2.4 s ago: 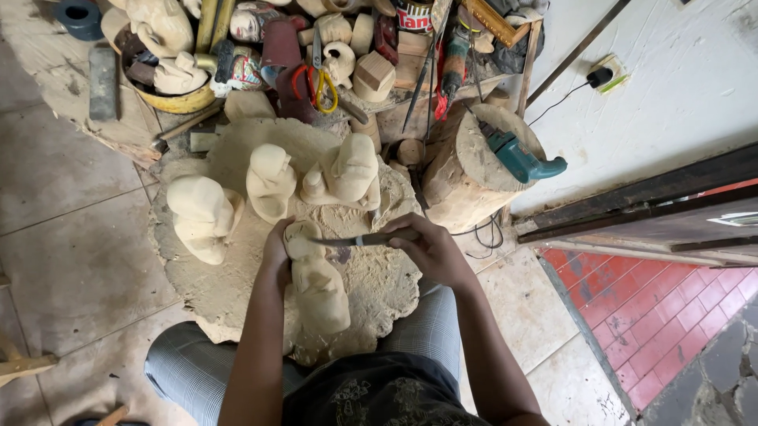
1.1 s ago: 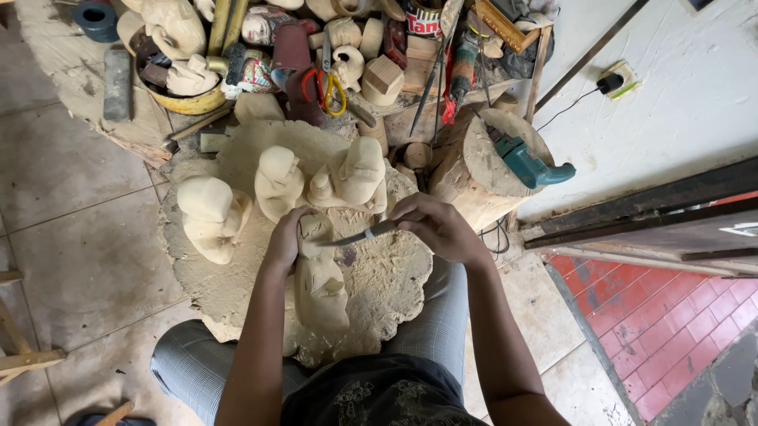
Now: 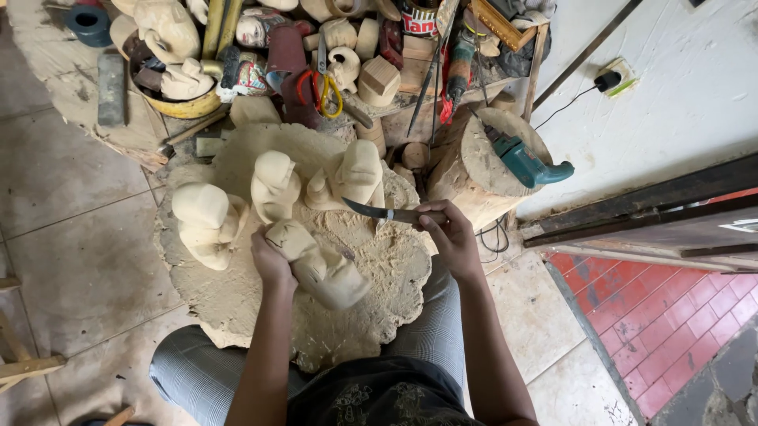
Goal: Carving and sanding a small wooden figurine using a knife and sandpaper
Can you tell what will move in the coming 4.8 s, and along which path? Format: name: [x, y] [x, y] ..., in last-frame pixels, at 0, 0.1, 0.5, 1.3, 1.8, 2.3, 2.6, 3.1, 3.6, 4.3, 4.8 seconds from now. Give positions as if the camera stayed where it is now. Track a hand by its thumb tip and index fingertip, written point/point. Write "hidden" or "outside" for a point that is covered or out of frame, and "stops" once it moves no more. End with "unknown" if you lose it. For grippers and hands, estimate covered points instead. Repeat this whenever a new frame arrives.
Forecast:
pale wooden figurine with pencil marks: [316, 264] [314, 263] [319, 264] [300, 251] [313, 249] [316, 259] [325, 254] [319, 252] [318, 251] [320, 250] [324, 250]
carving knife with wooden handle: [394, 214] [395, 216] [392, 217] [363, 233] [373, 234] stops
larger worn dark sandpaper piece: [346, 252] [346, 252] [346, 252] [346, 252] [341, 246] [330, 243] [345, 222] [328, 221] [320, 217] [330, 223] [331, 220]
left hand: [276, 229]/[279, 218] [257, 226]/[276, 219] [266, 231]/[286, 219] [288, 228]/[292, 219] [320, 243]/[312, 232] [308, 231]/[311, 230] [328, 233]/[335, 233] [317, 241]/[305, 228] [314, 241]/[312, 236] [313, 243]/[318, 235] [312, 243]/[317, 231]
right hand: [423, 217]/[420, 207] [424, 218]/[420, 208] [420, 218]/[416, 209] [362, 256]/[357, 240] [335, 257]/[337, 236] [330, 246]/[335, 241] [348, 236]/[349, 223] [339, 240]/[329, 228] [335, 234]/[322, 223] [341, 246]/[330, 224] [343, 243]/[333, 232]

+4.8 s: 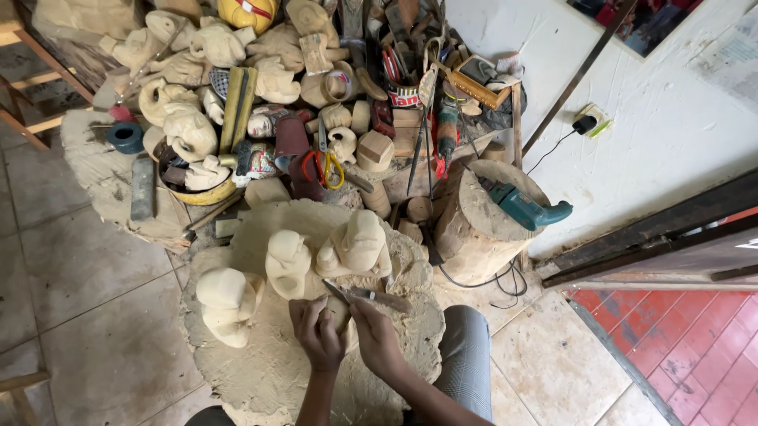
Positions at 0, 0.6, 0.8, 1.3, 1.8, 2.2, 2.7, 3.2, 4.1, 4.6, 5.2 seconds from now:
larger worn dark sandpaper piece: [338, 292] [335, 291] [316, 289] [329, 288] [331, 287] [325, 286] [322, 285] [327, 284] [323, 286] [379, 299] [387, 306]
left hand: [324, 311]/[328, 299] [324, 313]/[328, 300] [322, 313]/[328, 298] [328, 311]/[335, 300] [329, 313]/[336, 301] [329, 313]/[336, 307] [327, 313]/[334, 310] [331, 312]/[335, 308] [328, 310]/[334, 311] [330, 301]/[334, 296] [352, 310]/[337, 295]
right hand: [353, 308]/[343, 298] [349, 305]/[343, 318] [334, 290]/[323, 293] [348, 296]/[338, 296] [349, 299]/[337, 289] [342, 292]/[330, 287] [341, 293]/[327, 284] [347, 299]/[331, 285] [350, 302]/[331, 283] [397, 301]/[386, 290] [397, 299]/[392, 294]

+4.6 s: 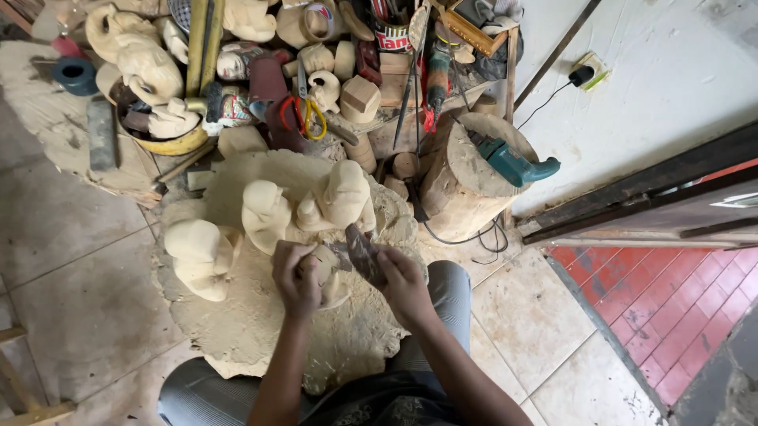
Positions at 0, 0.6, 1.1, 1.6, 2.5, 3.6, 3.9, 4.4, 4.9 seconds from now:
pale wooden figurine with pencil marks: [328, 275] [323, 274] [303, 285] [295, 284] [313, 277] [325, 271] [330, 274] [331, 265] [310, 273]
larger worn dark sandpaper piece: [362, 254] [375, 262] [366, 275] hidden hidden [377, 286] stops
small dark brown sandpaper piece: [340, 256] [340, 256] [341, 258] [342, 260] [347, 253] [371, 240] [376, 238] [382, 241] [377, 244]
left hand: [312, 256]/[316, 251] [335, 265]/[319, 250] [261, 247]/[280, 250] [252, 247]/[267, 234] [314, 277]/[314, 258] [341, 289]/[327, 244] [352, 285]/[331, 255] [349, 279]/[327, 242] [311, 287]/[294, 240]
right hand: [381, 256]/[370, 245] [382, 254]/[376, 250] [372, 273]/[365, 270] [339, 275]/[346, 257] [344, 263]/[346, 255] [368, 246]/[370, 244] [371, 248]/[375, 244] [377, 252]/[378, 244] [371, 250]/[368, 242]

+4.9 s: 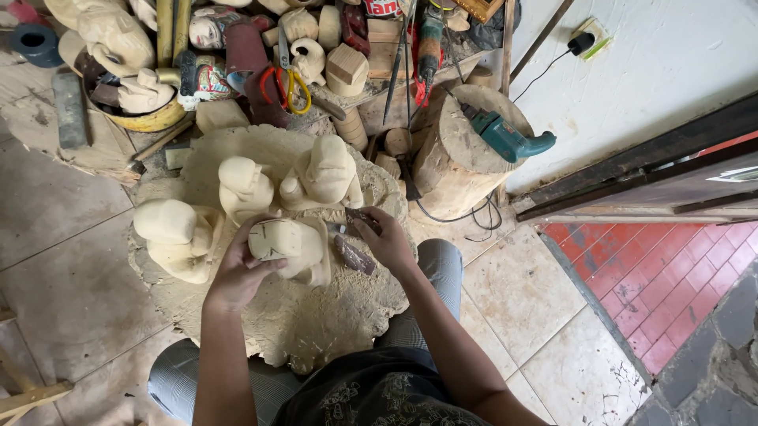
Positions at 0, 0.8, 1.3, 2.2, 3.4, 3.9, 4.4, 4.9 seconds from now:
small dark brown sandpaper piece: [360, 218] [313, 231] [333, 231] [315, 234] stops
left hand: [291, 263]/[273, 215] [281, 230]/[254, 197] [300, 229]/[257, 205] [289, 223]/[297, 219] stops
right hand: [355, 224]/[352, 216] [321, 254]/[308, 234] [348, 233]/[341, 221] [305, 242]/[306, 222] [316, 239]/[308, 245] [307, 232]/[306, 238] [302, 226]/[299, 222] [315, 237]/[316, 225]

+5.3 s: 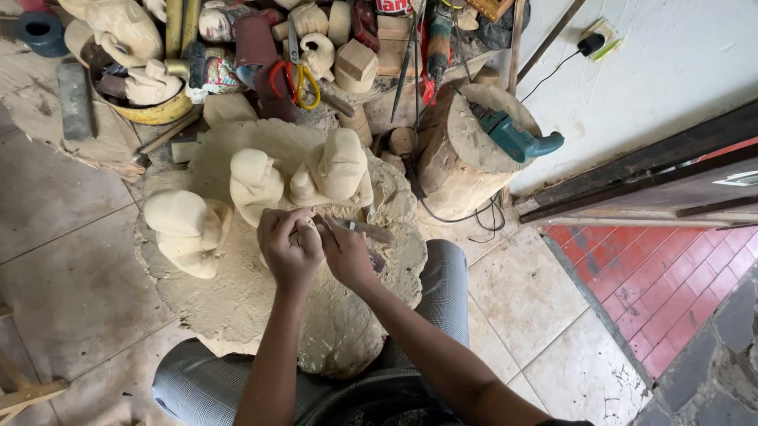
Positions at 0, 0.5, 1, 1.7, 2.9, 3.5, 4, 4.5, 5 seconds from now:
small dark brown sandpaper piece: [322, 225] [328, 226] [328, 230] [361, 231] [322, 222] [342, 233] [328, 230] stops
right hand: [320, 229]/[318, 219] [332, 239]/[329, 229] [333, 239]/[328, 231] [370, 233]/[365, 220] [326, 239]/[307, 227] [349, 242]/[337, 228] [334, 237]/[326, 232] [315, 230]/[326, 253] [316, 229]/[322, 247]

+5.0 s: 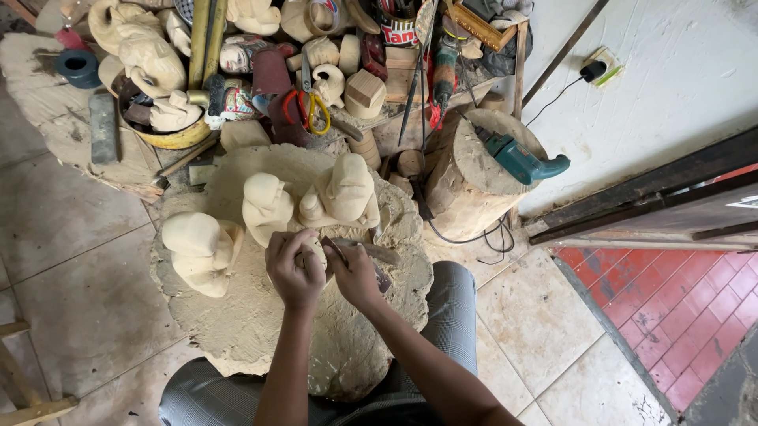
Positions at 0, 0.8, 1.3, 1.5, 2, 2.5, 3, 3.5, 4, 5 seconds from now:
small dark brown sandpaper piece: [333, 248] [329, 250] [328, 254] [319, 232] [332, 251] [330, 227] [342, 257] [321, 237] [324, 242] [314, 233]
left hand: [308, 249]/[317, 235] [296, 250]/[298, 240] [299, 254]/[298, 241] [295, 252]/[297, 240] [302, 252]/[302, 239] [302, 249]/[301, 236] [287, 243]/[298, 232] [309, 253]/[304, 248] stops
right hand: [323, 249]/[328, 267] [319, 250]/[309, 249] [324, 259]/[320, 255] [312, 234]/[309, 245] [326, 257]/[324, 255] [303, 214]/[301, 240] [340, 247]/[332, 257] [306, 235]/[301, 247] [306, 243]/[313, 268] [303, 231]/[306, 260]

